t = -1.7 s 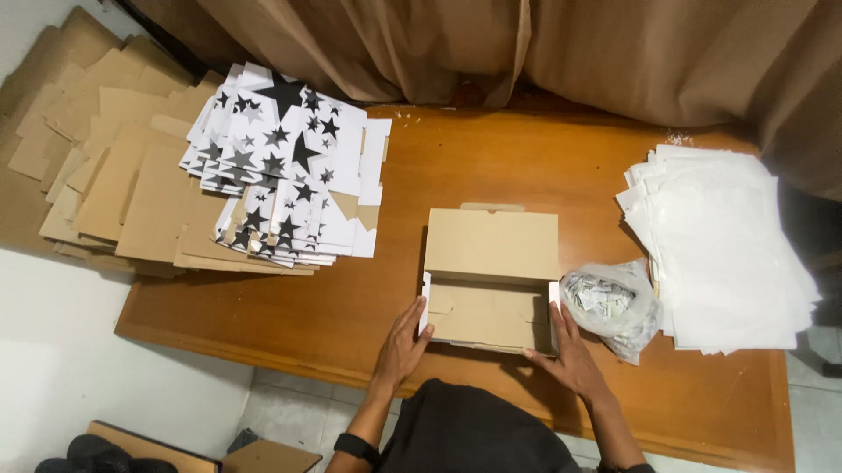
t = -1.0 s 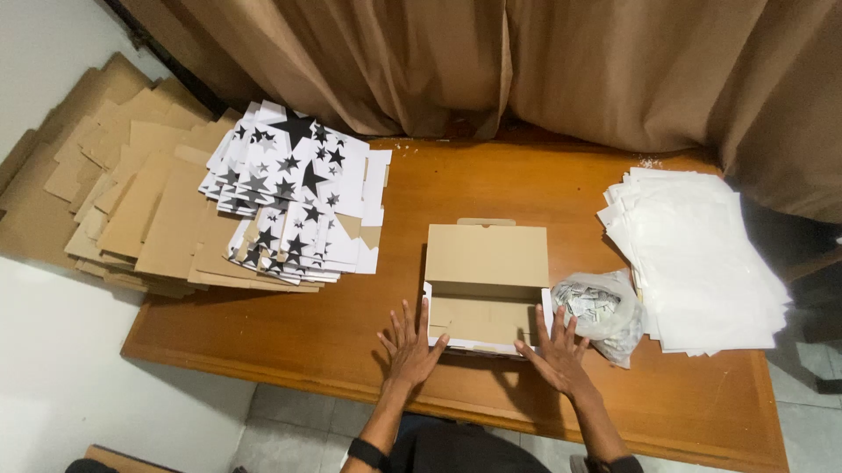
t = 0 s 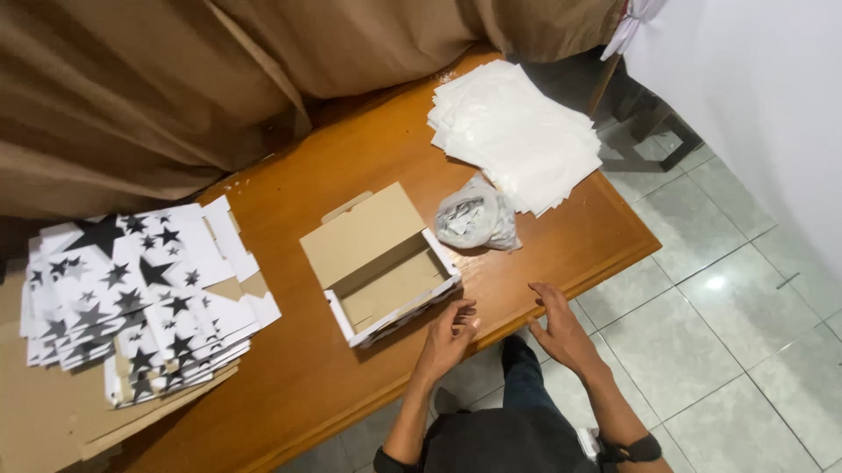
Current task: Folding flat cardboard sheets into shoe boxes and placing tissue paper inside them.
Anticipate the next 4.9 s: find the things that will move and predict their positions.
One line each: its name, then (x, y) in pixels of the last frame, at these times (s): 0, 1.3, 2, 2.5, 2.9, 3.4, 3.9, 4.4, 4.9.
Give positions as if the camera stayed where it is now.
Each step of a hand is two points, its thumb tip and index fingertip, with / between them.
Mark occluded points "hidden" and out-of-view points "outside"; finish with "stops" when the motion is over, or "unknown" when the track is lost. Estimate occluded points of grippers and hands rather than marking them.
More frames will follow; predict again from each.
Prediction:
white tissue paper sheet: (520, 137) (531, 119) (566, 119) (489, 183) (391, 265) (365, 274) (378, 273) (366, 261) (378, 269)
left hand: (477, 321)/(473, 302) (553, 197)/(545, 181) (558, 164)/(556, 159) (489, 255)/(487, 209) (352, 296)/(373, 286) (277, 303)/(277, 302) (298, 275)/(297, 280) (294, 264)/(280, 265) (358, 295)/(350, 271)
right hand: (529, 321)/(531, 284) (557, 182)/(549, 176) (606, 171)/(590, 149) (508, 217)/(490, 209) (452, 265)/(432, 258) (431, 227)/(430, 222) (422, 222)/(430, 219) (408, 218)/(416, 192) (397, 271)/(378, 255)

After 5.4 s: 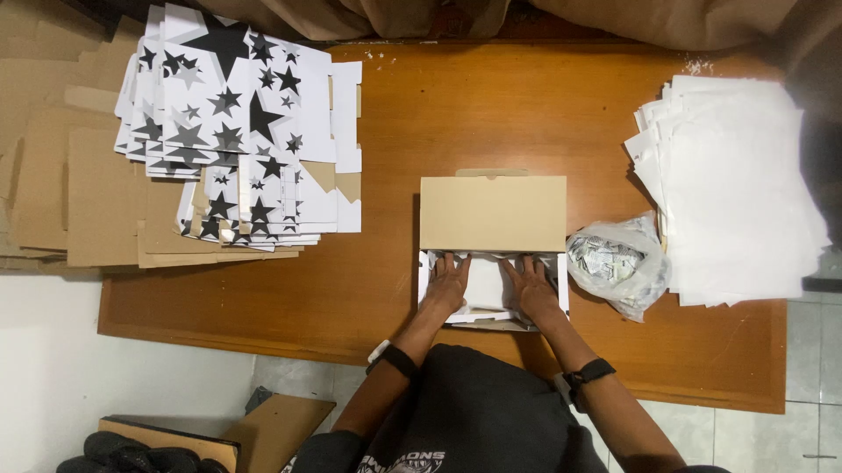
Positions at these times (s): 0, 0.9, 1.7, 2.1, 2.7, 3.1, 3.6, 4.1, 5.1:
star-patterned cardboard shoe box: (492, 247) (492, 247) (492, 247) (492, 247) (492, 247) (482, 260) (489, 242) (484, 270) (483, 276)
small silica gel packet: hidden hidden hidden hidden (527, 289) (484, 265) (484, 265) hidden hidden
left hand: (462, 303)/(466, 256) (489, 285)/(484, 269) (573, 275)/(568, 255) (584, 283)/(576, 259) (534, 299)/(527, 296) (415, 265)/(406, 254) (415, 228)/(401, 219) (393, 256)/(400, 246) (443, 315)/(422, 284)
right hand: (511, 305)/(502, 257) (515, 294)/(511, 275) (606, 273)/(602, 261) (605, 279)/(609, 269) (545, 305)/(542, 296) (536, 274)/(545, 255) (575, 224)/(571, 210) (575, 247)/(570, 240) (508, 324)/(532, 285)

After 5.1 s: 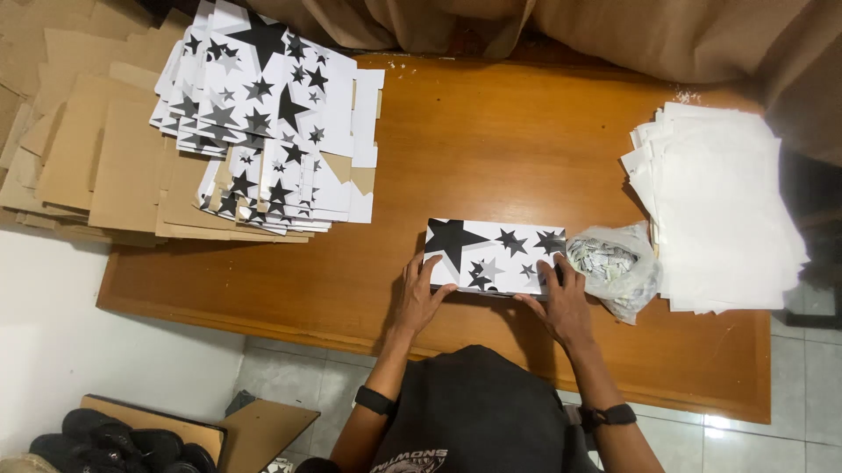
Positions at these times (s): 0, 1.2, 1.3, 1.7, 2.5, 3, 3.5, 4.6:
star-patterned cardboard shoe box: (495, 258) (496, 259) (496, 259) (495, 258) (497, 259) (495, 259) (492, 261) (447, 270)
left hand: (455, 286)/(438, 257) (466, 296)/(475, 284) (466, 297)/(475, 285) (467, 296)/(473, 285) (482, 302)/(482, 284) (480, 290)/(478, 288) (491, 312)/(488, 300) (492, 344)/(447, 330)
right hand: (516, 298)/(542, 264) (515, 299)/(540, 279) (515, 301)/(542, 283) (514, 307)/(510, 290) (500, 306)/(491, 291) (494, 292)/(503, 279) (521, 286)/(511, 265) (529, 305)/(519, 261)

